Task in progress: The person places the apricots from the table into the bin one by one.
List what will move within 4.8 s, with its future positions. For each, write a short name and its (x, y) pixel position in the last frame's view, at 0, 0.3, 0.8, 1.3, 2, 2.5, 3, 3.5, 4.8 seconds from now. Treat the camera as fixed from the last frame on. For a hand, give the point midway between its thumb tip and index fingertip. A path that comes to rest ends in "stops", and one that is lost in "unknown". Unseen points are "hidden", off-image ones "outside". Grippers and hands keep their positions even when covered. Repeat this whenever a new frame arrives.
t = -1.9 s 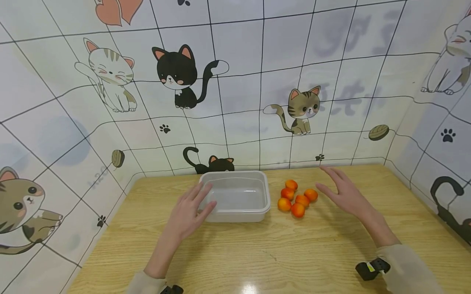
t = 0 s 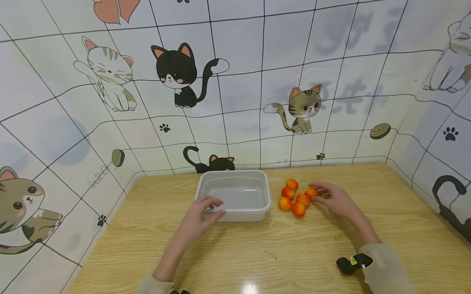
orange apricot: (311, 194) (311, 194) (312, 194) (314, 188) (303, 181) (292, 177) (285, 178) (275, 183) (259, 196)
right hand: (313, 192) (313, 192) (314, 193) (316, 188) (305, 180) (294, 176) (286, 178) (276, 183) (261, 197)

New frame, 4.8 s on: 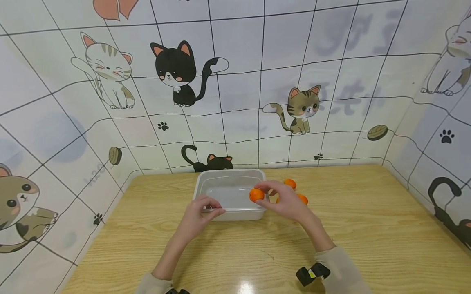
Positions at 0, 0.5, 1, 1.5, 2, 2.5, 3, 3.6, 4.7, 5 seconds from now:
orange apricot: (257, 195) (254, 205) stops
right hand: (259, 197) (259, 196) (263, 193) (269, 187) (278, 182) (284, 182) (288, 182) (298, 185) (301, 196) (302, 197)

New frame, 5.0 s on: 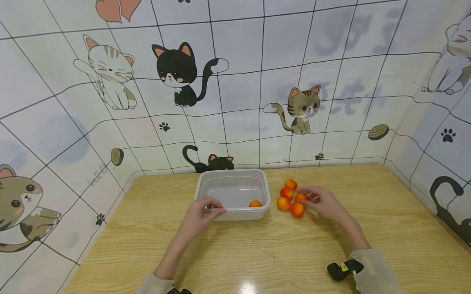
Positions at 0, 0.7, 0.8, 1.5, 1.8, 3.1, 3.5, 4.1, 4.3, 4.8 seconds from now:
orange-red apricot: (301, 200) (302, 198) (302, 197) (302, 190) (300, 188) (279, 184) (273, 186) (260, 193) (259, 195) (255, 204)
right hand: (303, 197) (304, 197) (304, 197) (304, 190) (301, 188) (282, 186) (275, 188) (264, 196) stops

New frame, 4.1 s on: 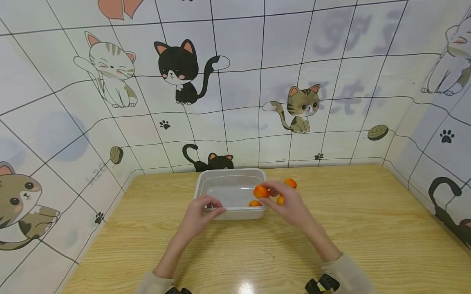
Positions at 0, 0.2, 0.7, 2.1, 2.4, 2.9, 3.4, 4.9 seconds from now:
orange-red apricot: (261, 192) (259, 194) (254, 202) stops
reddish apricot: (298, 209) (298, 209) (298, 209) (298, 209) (298, 209) (298, 209) (298, 209) (297, 198)
right hand: (264, 195) (262, 197) (264, 194) (280, 191) (286, 190) (294, 190) (296, 199) (297, 199)

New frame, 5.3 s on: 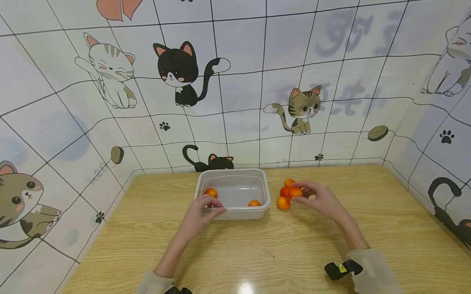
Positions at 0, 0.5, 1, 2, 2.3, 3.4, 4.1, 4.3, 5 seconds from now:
reddish apricot: (295, 194) (289, 187) (281, 185) (268, 181) (260, 180) (253, 188) stops
right hand: (295, 193) (291, 187) (282, 186) (268, 183) (261, 181) (271, 180) (277, 183) (277, 185) (282, 194)

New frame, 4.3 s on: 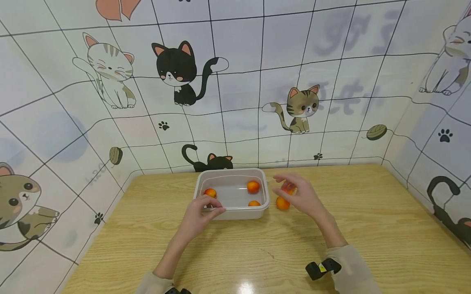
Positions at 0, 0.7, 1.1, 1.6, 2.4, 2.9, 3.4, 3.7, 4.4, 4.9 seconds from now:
yellow-orange apricot: (283, 203) (283, 203) (283, 203) (282, 203) (281, 199) (280, 193) (276, 185) (274, 183) (260, 183) (222, 197)
right hand: (277, 184) (282, 193) (283, 197) (284, 203) (283, 201) (281, 195) (278, 187) (276, 185) (263, 186) (264, 186)

